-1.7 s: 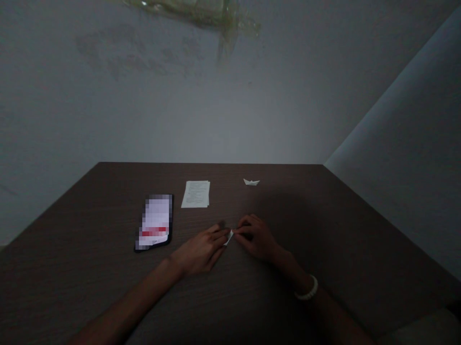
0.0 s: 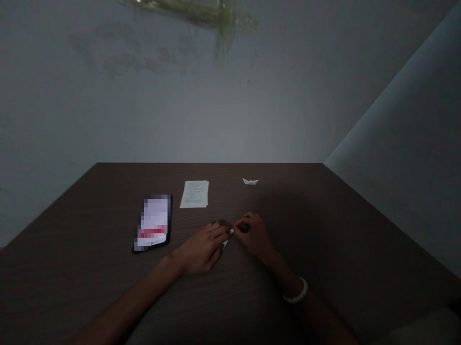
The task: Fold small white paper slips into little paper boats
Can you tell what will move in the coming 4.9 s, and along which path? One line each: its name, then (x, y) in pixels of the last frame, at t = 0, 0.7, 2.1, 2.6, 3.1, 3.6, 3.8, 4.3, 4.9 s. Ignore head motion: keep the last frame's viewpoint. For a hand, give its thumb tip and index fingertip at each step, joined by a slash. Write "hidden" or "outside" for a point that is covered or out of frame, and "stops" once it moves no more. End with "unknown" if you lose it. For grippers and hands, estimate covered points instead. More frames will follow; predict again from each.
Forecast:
small folded white paper slip: (228, 238) (226, 238) (224, 236) (225, 235) (223, 232) (221, 231) (218, 232) (217, 235) (218, 228)
left hand: (220, 249)/(235, 241) (222, 247)/(231, 245) (222, 242)/(225, 237) (222, 240)/(224, 239) (219, 238)/(222, 236) (217, 235)/(219, 227) (215, 235)/(216, 225) (213, 235)/(214, 231) (213, 227)/(213, 225)
right hand: (237, 227)/(235, 228) (232, 228)/(233, 228) (239, 234)/(232, 233) (232, 240)/(230, 236) (231, 235)/(228, 236) (231, 234)/(228, 237) (229, 235)/(226, 238) (225, 238)/(222, 241) (229, 232)/(224, 227)

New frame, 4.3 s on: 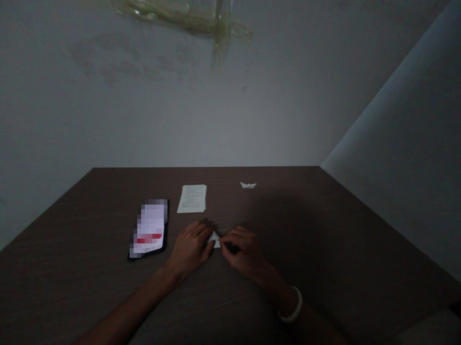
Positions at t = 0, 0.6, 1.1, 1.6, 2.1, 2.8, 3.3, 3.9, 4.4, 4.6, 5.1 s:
left hand: (211, 240)/(212, 237) (210, 232)/(211, 230) (215, 236)/(215, 236) (213, 239)/(220, 235) (213, 244)/(221, 239) (216, 249)/(223, 240) (215, 247)/(220, 248) (216, 247)/(218, 248) (217, 246)/(220, 246) (217, 246)/(222, 244) (217, 246)/(220, 248)
right hand: (223, 244)/(220, 247) (227, 237)/(223, 232) (225, 237)/(220, 232) (227, 236)/(221, 233) (229, 239)/(222, 236) (225, 237)/(224, 238) (227, 237)/(224, 236) (231, 239)/(226, 238) (236, 242)/(231, 242) (237, 243)/(232, 244) (227, 239)/(222, 235)

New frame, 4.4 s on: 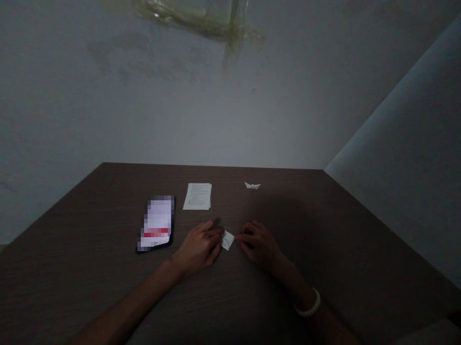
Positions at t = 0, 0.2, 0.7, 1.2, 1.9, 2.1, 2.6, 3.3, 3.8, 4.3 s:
left hand: (221, 243)/(224, 243) (221, 243)/(226, 241) (221, 243)/(224, 245) (222, 248)/(217, 253) (221, 246)/(214, 255) (220, 245)/(214, 254) (221, 243)/(224, 246) (225, 250)/(228, 241) (222, 242)/(222, 245) (223, 243)/(217, 248)
right hand: (239, 240)/(235, 240) (240, 241)/(236, 242) (231, 237)/(226, 233) (231, 236)/(226, 233) (227, 240)/(227, 234) (227, 241)/(226, 233) (228, 250)/(227, 234) (231, 252)/(229, 236) (233, 242)/(231, 241) (233, 243)/(233, 244)

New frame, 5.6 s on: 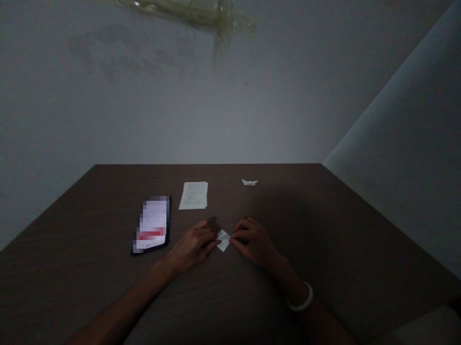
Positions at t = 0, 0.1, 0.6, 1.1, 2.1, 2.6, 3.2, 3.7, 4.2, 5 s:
left hand: (220, 241)/(216, 246) (220, 241)/(217, 246) (221, 240)/(217, 246) (222, 236)/(218, 241) (219, 236)/(219, 237) (216, 237)/(221, 232) (211, 238)/(223, 232) (214, 238)/(222, 232) (214, 237)/(221, 232) (219, 236)/(226, 231)
right hand: (231, 240)/(231, 241) (231, 240)/(231, 241) (232, 241)/(232, 240) (230, 235)/(233, 237) (229, 235)/(233, 237) (229, 235)/(230, 236) (229, 243)/(221, 242) (229, 243)/(219, 242) (240, 240)/(229, 239) (228, 234)/(229, 235)

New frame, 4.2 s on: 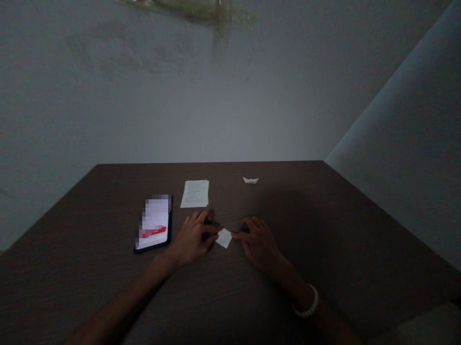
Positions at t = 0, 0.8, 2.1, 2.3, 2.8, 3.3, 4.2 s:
right hand: (242, 238)/(231, 237) (229, 232)/(230, 233) (225, 237)/(231, 234) (221, 241)/(230, 233) (231, 232)/(231, 234) (238, 226)/(238, 229) (231, 236)/(232, 231)

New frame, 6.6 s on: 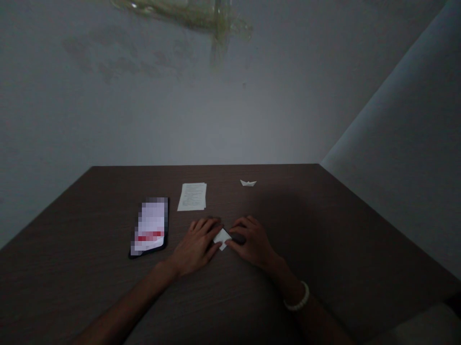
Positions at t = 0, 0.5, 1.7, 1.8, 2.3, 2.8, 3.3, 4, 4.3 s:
left hand: (221, 243)/(227, 229) (219, 242)/(219, 235) (213, 239)/(220, 241) (218, 244)/(224, 238) (222, 248)/(224, 247) (221, 249)/(224, 250) stops

